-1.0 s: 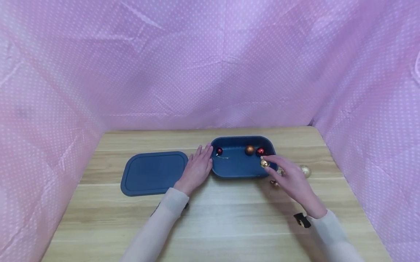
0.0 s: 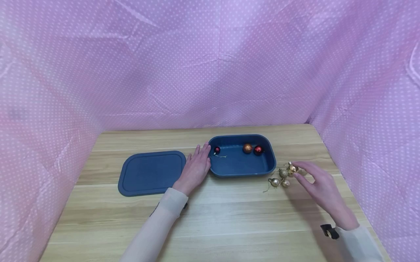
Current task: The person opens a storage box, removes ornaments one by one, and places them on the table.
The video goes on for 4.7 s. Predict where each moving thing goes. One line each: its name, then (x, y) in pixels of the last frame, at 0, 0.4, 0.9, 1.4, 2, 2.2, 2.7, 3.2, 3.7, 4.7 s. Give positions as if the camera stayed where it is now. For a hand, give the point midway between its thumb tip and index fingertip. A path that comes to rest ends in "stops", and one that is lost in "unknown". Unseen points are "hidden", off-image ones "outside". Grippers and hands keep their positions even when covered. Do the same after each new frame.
small shiny gold ball ornament: (293, 168) (298, 170) (300, 175) (298, 180) (296, 183) stops
right hand: (294, 171) (299, 173) (302, 178) (300, 183) (299, 185) (298, 185) (298, 186) (301, 184) (292, 171) (236, 160)

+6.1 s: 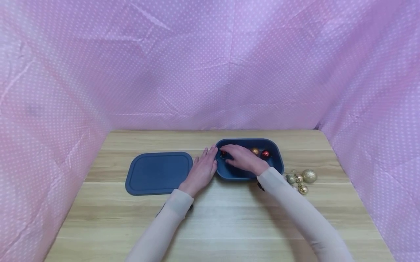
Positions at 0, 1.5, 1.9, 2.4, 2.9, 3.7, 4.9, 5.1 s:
small dark red ball ornament: (223, 153) (233, 152) (241, 155) (259, 158) (274, 163) (303, 172) (319, 186) (319, 187)
right hand: (221, 155) (230, 153) (239, 156) (258, 160) (275, 165) (304, 174) (320, 187) (319, 189)

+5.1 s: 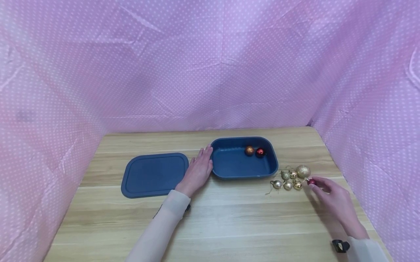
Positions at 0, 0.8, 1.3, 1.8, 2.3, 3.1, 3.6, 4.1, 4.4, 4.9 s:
right hand: (312, 184) (310, 184) (309, 184) (314, 180) (287, 163) (255, 152) (250, 152) (247, 152) (245, 154) (245, 155)

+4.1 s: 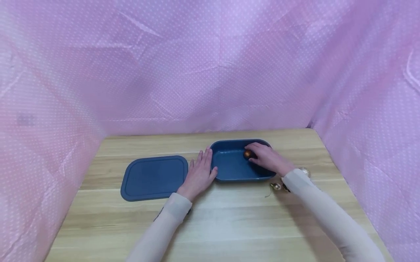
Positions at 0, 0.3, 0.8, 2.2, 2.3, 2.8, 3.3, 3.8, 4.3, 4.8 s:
orange ball ornament: (247, 154) (246, 155) (245, 157) (273, 165) (274, 167) (271, 184) (266, 188) (264, 192) (263, 193) (266, 186)
right hand: (247, 154) (245, 156) (244, 157) (274, 168) (276, 170) (272, 186) (267, 192) (265, 193) (263, 195) (268, 185)

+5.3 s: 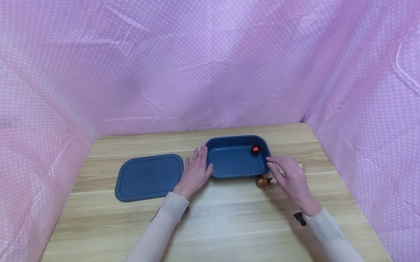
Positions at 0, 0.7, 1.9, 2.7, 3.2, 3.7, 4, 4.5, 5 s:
shiny bright red ball ornament: (255, 150) (255, 150) (255, 150) (251, 152) (252, 154) (255, 149) (259, 151) (258, 172) (253, 188)
right hand: (267, 163) (261, 152) (253, 152) (251, 154) (250, 156) (254, 150) (258, 154) (259, 176) (254, 192)

